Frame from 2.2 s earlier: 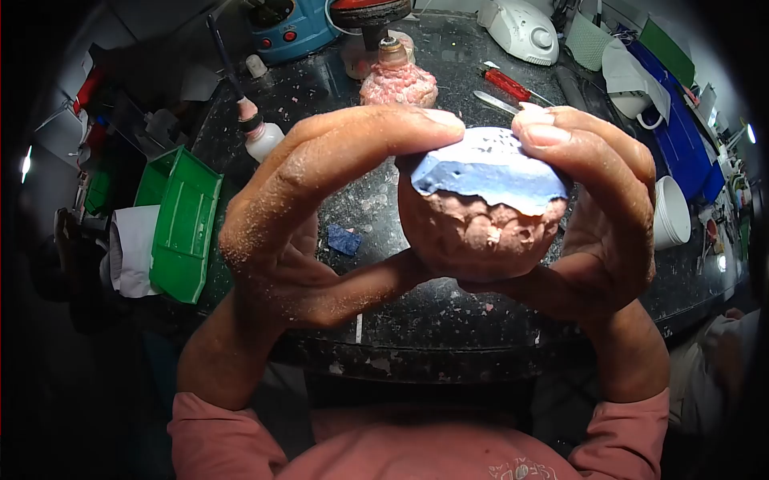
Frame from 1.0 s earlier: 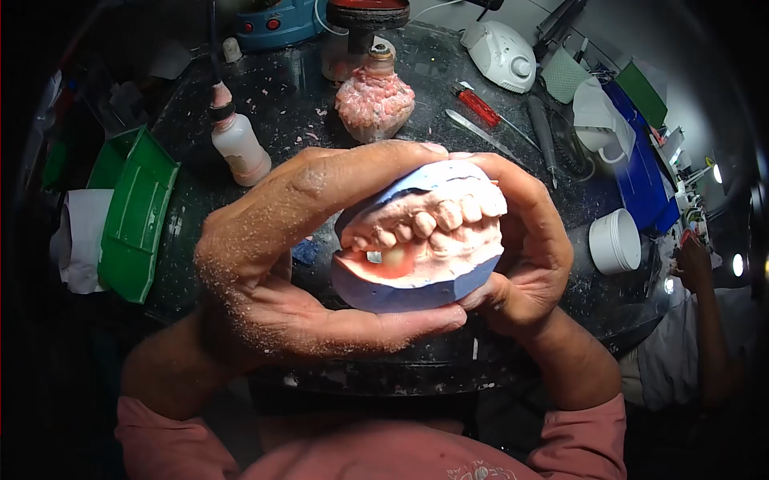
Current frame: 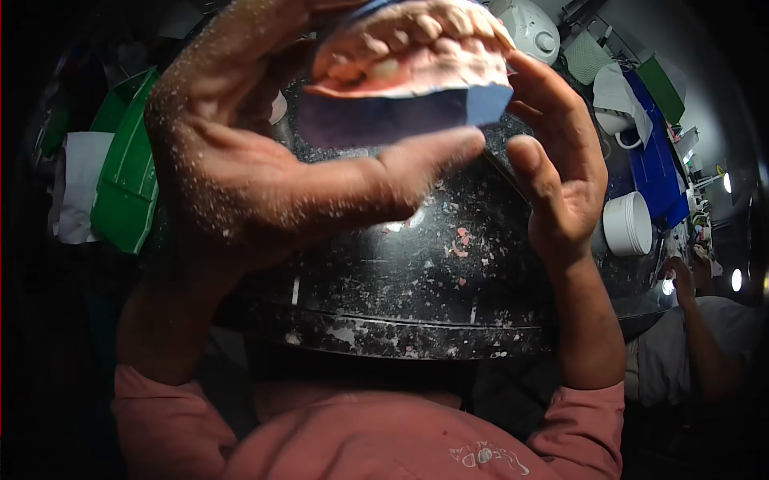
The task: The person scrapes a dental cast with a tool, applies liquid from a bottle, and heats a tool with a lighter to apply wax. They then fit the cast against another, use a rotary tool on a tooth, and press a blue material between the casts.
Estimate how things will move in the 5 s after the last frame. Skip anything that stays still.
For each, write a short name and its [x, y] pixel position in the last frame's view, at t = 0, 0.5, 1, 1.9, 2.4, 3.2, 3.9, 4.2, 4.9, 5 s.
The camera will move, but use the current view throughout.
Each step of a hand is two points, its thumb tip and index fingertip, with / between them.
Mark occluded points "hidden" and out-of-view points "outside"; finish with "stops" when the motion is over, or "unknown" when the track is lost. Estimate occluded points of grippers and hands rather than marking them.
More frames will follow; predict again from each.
upper dental cast with thin blue base: [408, 26] [414, 95] [392, 41] [502, 200] [502, 200] [390, 159] [486, 126] [485, 123] [484, 75] [495, 63]
lower dental cast with thick blue base: [406, 102] [480, 106] [525, 154] [588, 157] [560, 127] [558, 88] [510, 149] [498, 152] [496, 100] [516, 84]
small pink wax piece with tooth: [382, 73] [459, 113] [523, 159] [588, 183] [425, 97] hidden hidden hidden hidden hidden
left hand: [448, 153]/outside [463, 111]/[417, 66] [388, 22]/outside [534, 224]/[553, 175] [395, 147]/[407, 105] [373, 208]/[386, 125] [471, 220]/[414, 36] [474, 240]/[410, 24] [519, 197]/[479, 39] [527, 173]/[491, 33]
right hand: [519, 160]/[525, 58] [414, 202]/[514, 89] [459, 229]/[551, 86] [498, 228]/[627, 104] [497, 188]/[606, 79] [593, 133]/[552, 57] [477, 246]/[590, 96] [475, 257]/[561, 92] [472, 194]/[553, 77] [484, 180]/[571, 68]

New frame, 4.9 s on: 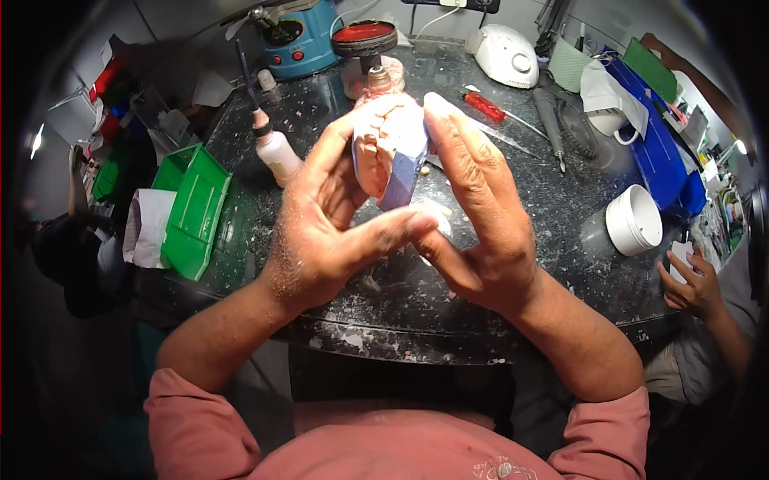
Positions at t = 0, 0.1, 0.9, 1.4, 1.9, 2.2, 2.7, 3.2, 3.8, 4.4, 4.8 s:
upper dental cast with thin blue base: [369, 144] [385, 130] [404, 153] [406, 166] [407, 156] [401, 151] [407, 164] [411, 179] [413, 183] [415, 191] [417, 194]
lower dental cast with thick blue base: [404, 150] [421, 132] [398, 205] [392, 210] [397, 207] [393, 201] [394, 216] [394, 229] [394, 230] [396, 236] [398, 239]
left hand: [418, 211]/[392, 108] [435, 193]/[404, 98] [395, 252]/[348, 81] [397, 254]/[357, 95] [393, 261]/[343, 83] [387, 274]/[341, 85] [400, 267]/[374, 90] [393, 271]/[397, 141] [416, 258]/[407, 139] [415, 240]/[405, 140] [413, 238]/[402, 141]
right hand: [417, 217]/[437, 119] [424, 206]/[453, 104] [414, 251]/[456, 119] [406, 239]/[461, 120] [414, 250]/[466, 117] unknown

